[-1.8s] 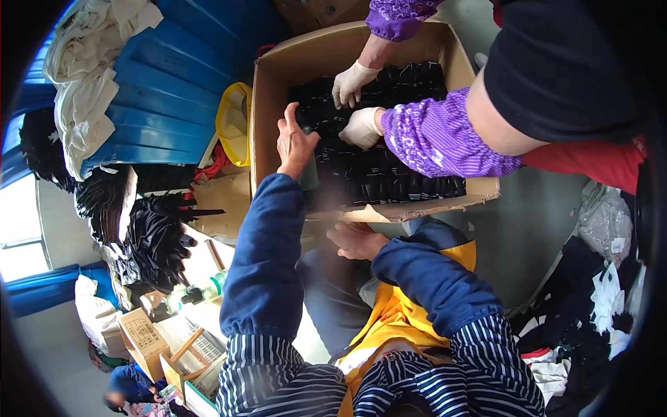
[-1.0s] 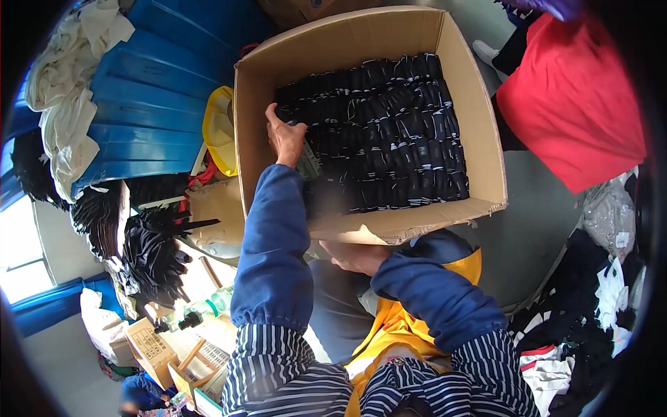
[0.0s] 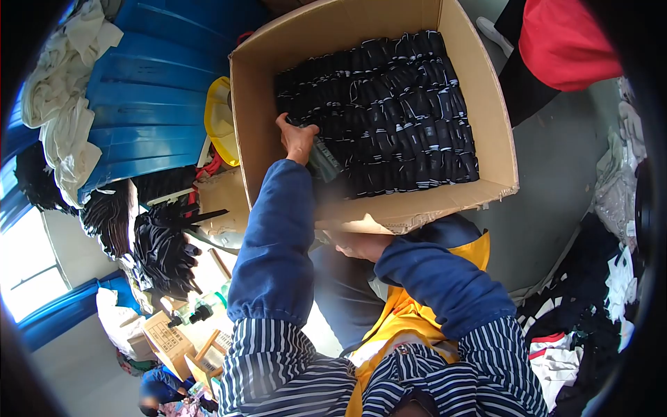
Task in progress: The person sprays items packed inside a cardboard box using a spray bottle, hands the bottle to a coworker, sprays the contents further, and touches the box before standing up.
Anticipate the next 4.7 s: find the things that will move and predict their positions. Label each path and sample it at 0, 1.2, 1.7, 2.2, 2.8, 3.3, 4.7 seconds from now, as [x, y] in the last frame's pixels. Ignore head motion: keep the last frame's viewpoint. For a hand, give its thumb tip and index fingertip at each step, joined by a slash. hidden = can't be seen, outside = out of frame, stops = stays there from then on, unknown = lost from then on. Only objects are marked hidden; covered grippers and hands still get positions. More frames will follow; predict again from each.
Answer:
green spray bottle with black nozzle: [319, 154] [337, 148] [311, 112] [321, 115] [296, 127] [305, 124] [404, 109]
left hand: [315, 128]/[284, 113] [333, 116]/[304, 105] [319, 92]/[301, 66] [333, 93]/[316, 65] [303, 104]/[281, 79] [317, 98]/[295, 72] [426, 90]/[422, 54]
right hand: [324, 232]/[326, 231] [337, 224]/[337, 212] [343, 221]/[327, 210] [339, 227]/[323, 215] [332, 237]/[322, 221] [337, 228]/[322, 214] unknown

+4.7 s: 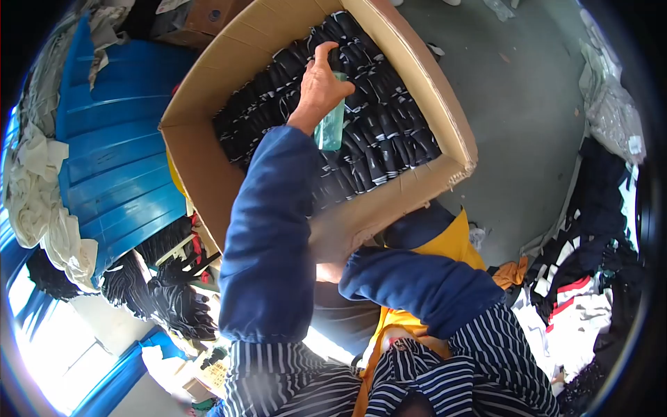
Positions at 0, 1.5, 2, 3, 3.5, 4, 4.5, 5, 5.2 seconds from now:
green spray bottle with black nozzle: [330, 113] [297, 206] [263, 200] [264, 198] [264, 182] [270, 176] [293, 144] [293, 171] [300, 168]
left hand: [346, 82]/[328, 46] [317, 188]/[317, 152] [267, 170]/[245, 143] [259, 170]/[231, 150] [261, 155]/[229, 138] [239, 164]/[206, 180] [276, 149]/[265, 138] [277, 164]/[269, 157] [276, 162]/[270, 152]

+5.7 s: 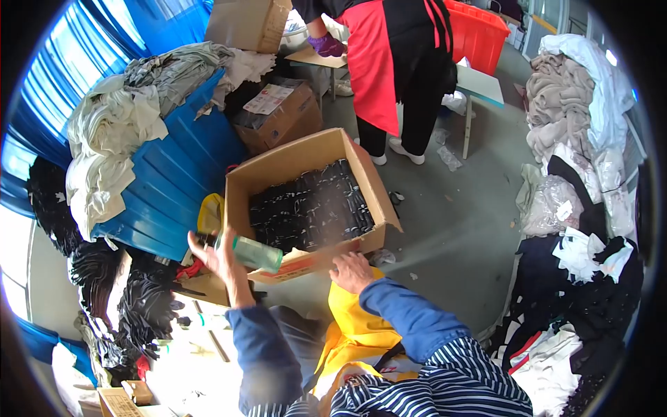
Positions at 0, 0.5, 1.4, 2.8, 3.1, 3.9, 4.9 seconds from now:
green spray bottle with black nozzle: [247, 251] [237, 295] [208, 360] stops
left hand: [228, 229]/[192, 229] [244, 280]/[196, 275] [205, 352]/[181, 357] [204, 350]/[180, 360] stops
right hand: [333, 272]/[338, 263] [325, 271]/[329, 266] [329, 273]/[332, 267] [328, 275]/[326, 270] unknown

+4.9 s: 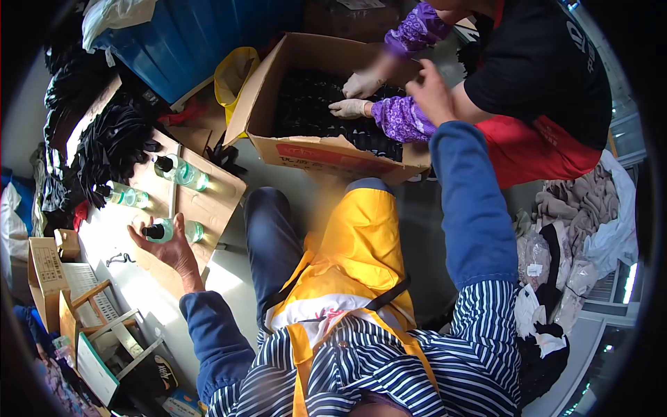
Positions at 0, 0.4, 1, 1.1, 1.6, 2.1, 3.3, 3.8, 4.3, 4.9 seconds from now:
left hand: [174, 216]/[132, 224] [177, 212]/[138, 219] [175, 224]/[147, 226] [176, 218]/[149, 220] [169, 227]/[157, 218] [176, 220]/[166, 220] [174, 219]/[133, 223] [179, 218]/[142, 221] [178, 216]/[141, 218] [161, 226]/[144, 220]
right hand: [403, 86]/[412, 62] [359, 176]/[352, 164] [350, 182]/[349, 172] [351, 179]/[349, 169] [354, 178]/[352, 170] [350, 180]/[347, 170] stops

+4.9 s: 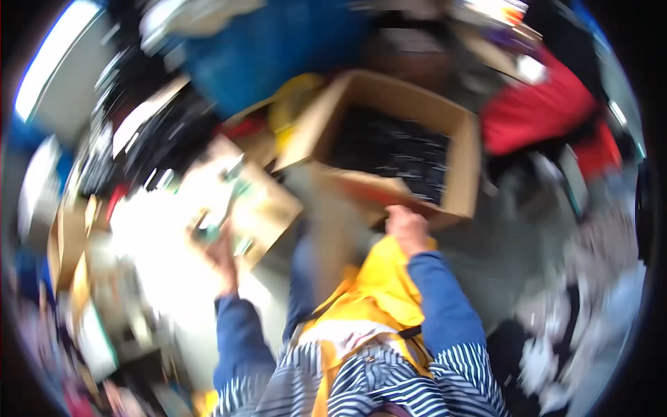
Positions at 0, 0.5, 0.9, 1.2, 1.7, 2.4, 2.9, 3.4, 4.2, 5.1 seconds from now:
green spray bottle with black nozzle: [219, 231] [242, 218] [319, 206] [360, 218] [386, 119] [364, 147] [365, 145] [362, 146] [361, 148] [399, 150]
left hand: [214, 226]/[198, 217] [255, 207]/[184, 189] [340, 207]/[265, 141] [385, 215]/[334, 140] [404, 113]/[401, 58] [378, 139]/[386, 116] [377, 137]/[377, 114] [375, 138]/[378, 116] [373, 137]/[371, 114] [411, 140]/[414, 117]
right hand: [393, 216]/[392, 210] [300, 246]/[298, 217] [322, 252]/[331, 212] [339, 261]/[350, 221] [379, 230]/[384, 214] [335, 220]/[337, 213] [331, 208]/[333, 210] [338, 194]/[334, 199] [339, 185]/[330, 181] [340, 201]/[341, 184]

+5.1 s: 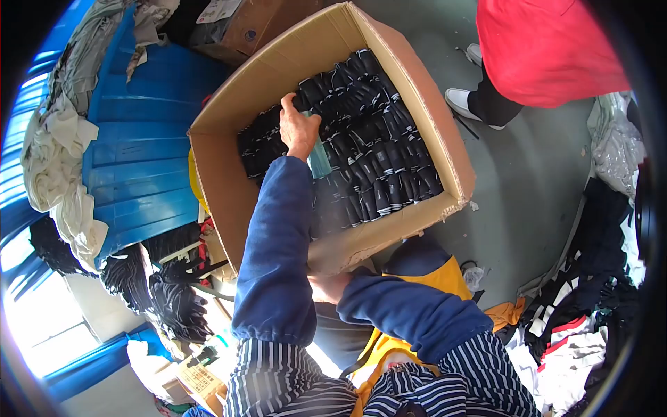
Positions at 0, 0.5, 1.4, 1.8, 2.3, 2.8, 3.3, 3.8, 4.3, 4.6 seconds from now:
green spray bottle with black nozzle: [315, 146] [325, 139] [309, 151] [297, 166] [281, 194] [271, 180] [269, 206] [334, 168] [353, 159] [355, 156]
left hand: [315, 118]/[289, 91] [328, 113]/[309, 84] [310, 125]/[280, 105] [297, 140]/[273, 118] [283, 167]/[244, 134] [297, 172]/[230, 135] [299, 180]/[270, 129] [353, 153]/[357, 129] [374, 143]/[381, 115] [377, 140]/[382, 116]
right hand: [294, 291]/[282, 272] [298, 284]/[286, 274] [301, 269]/[283, 269] [312, 273]/[299, 263] [282, 313]/[273, 303] [285, 202]/[284, 167] [280, 241]/[278, 210] [300, 318]/[295, 308] [296, 307]/[275, 296] [302, 306]/[281, 295]

